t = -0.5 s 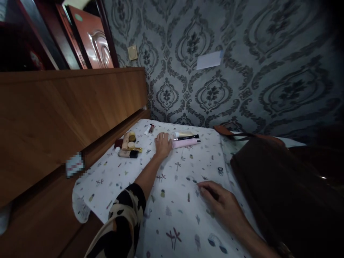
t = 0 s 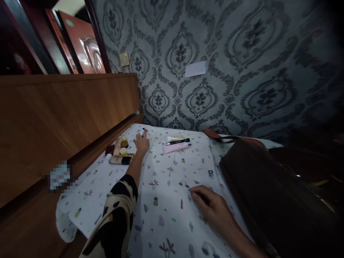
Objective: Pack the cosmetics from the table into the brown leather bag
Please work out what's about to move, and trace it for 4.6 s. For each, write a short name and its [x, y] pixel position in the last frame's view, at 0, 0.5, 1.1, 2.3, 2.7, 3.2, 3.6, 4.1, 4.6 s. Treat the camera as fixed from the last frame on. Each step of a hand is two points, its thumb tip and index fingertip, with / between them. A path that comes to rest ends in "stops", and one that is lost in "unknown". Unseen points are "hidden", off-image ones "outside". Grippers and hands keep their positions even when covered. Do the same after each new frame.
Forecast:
small mauve lip gloss tube: [145, 133] [150, 134] [154, 133] [159, 137] [158, 141] [160, 152] [166, 159] [191, 193] [194, 197]
left hand: [149, 139]/[147, 133] [151, 138]/[148, 135] [153, 137]/[149, 135] [158, 139]/[155, 136] [156, 140]/[154, 135] [160, 146]/[157, 148] [169, 164]/[166, 161] [185, 202]/[191, 188] [195, 201]/[197, 196]
right hand: [194, 193]/[190, 194] [197, 198]/[190, 193] [198, 196]/[191, 193] [196, 194]/[191, 195] [196, 194]/[191, 195] [196, 195]/[191, 195] [196, 195]/[191, 195] [201, 194]/[194, 184] [192, 200]/[189, 191]

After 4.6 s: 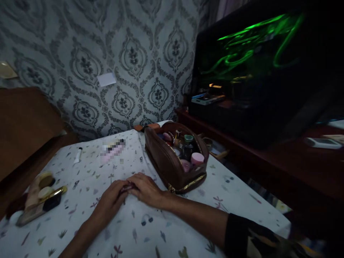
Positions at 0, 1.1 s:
small mauve lip gloss tube: [127, 188] [136, 136]
left hand: [127, 191]/[130, 185] [134, 170]/[135, 178]
right hand: [128, 191]/[125, 185] [136, 144]/[140, 144]

